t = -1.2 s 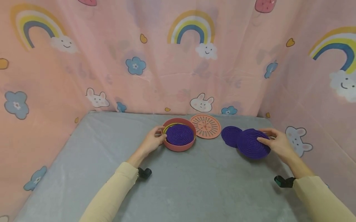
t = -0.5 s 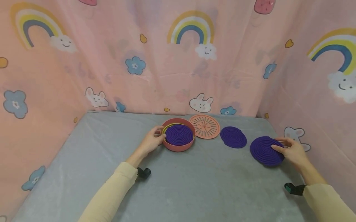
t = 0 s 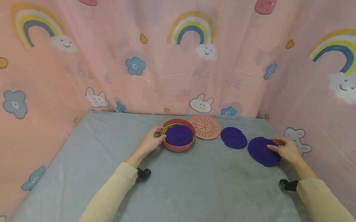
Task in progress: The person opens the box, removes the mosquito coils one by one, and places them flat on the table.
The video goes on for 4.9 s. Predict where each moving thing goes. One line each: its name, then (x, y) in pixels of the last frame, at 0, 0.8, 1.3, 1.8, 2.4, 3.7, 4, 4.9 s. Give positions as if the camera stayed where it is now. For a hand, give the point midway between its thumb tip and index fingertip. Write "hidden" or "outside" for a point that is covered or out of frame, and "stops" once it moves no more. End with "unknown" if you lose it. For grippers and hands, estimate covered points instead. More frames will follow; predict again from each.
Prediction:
right hand: (273, 141) (263, 131) (242, 126) (221, 124) (199, 125) (178, 126) (178, 128) (182, 125)

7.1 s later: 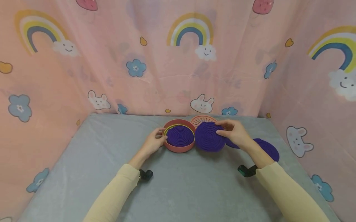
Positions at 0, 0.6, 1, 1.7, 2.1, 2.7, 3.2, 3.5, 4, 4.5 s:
purple mosquito coil: (210, 137) (219, 150) (221, 153) stops
right hand: (220, 128) (228, 140) (231, 145) (236, 138) (228, 132) (206, 130) (197, 131) stops

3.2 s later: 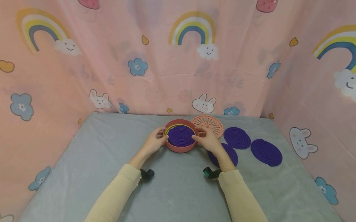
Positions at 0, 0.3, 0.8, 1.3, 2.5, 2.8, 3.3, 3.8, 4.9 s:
purple mosquito coil: (181, 136) (181, 136) (181, 136) (181, 136) (182, 136) (182, 136) (182, 135) (181, 134) (163, 126)
left hand: (173, 132) (173, 132) (172, 128) (179, 122) (187, 128) (188, 129) (187, 127) (187, 127) (166, 116)

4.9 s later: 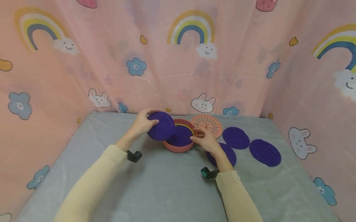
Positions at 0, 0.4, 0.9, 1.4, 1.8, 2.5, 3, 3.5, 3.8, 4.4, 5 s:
purple mosquito coil: (161, 126) (148, 125) (134, 127) (122, 133) (120, 137) stops
left hand: (164, 115) (151, 115) (135, 118) (123, 125) (121, 129) (120, 126) (131, 121) (148, 121) (158, 120) (178, 122) (187, 124)

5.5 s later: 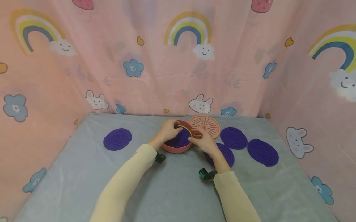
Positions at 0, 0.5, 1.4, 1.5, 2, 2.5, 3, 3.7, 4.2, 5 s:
purple mosquito coil: (177, 138) (178, 137) (176, 136) (176, 136) (176, 136) (173, 130) (158, 126) (143, 127) (146, 134) (146, 135)
left hand: (186, 126) (186, 129) (186, 126) (185, 127) (185, 127) (179, 118) (163, 114) (146, 117) (149, 125) (151, 119)

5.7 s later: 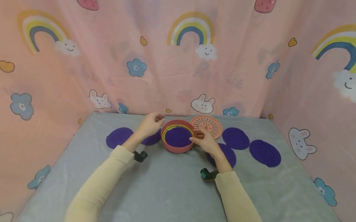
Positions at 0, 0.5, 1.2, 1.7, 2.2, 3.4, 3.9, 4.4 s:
left hand: (170, 118) (183, 123) (187, 125) (188, 127) (186, 126) (184, 127) (183, 125) (183, 122)

